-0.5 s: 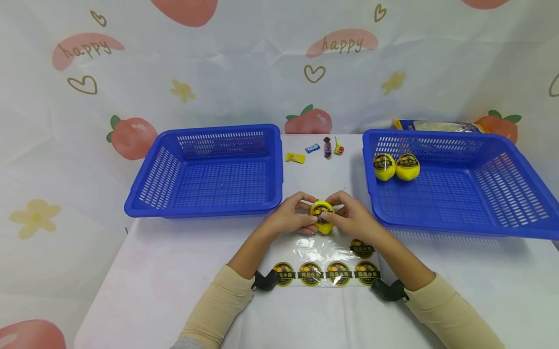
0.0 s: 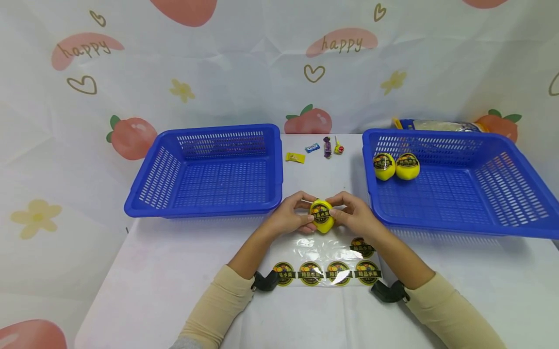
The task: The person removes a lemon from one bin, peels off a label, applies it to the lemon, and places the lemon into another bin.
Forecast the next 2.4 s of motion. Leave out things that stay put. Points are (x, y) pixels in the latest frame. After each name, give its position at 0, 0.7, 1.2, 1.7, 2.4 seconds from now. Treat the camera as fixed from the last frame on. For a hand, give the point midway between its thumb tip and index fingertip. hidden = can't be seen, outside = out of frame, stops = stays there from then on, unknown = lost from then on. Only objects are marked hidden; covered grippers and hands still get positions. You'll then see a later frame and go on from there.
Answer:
left hand: (314, 211) (310, 207) (308, 203) (316, 204) (286, 184)
right hand: (327, 208) (329, 204) (323, 205) (316, 210) (316, 213)

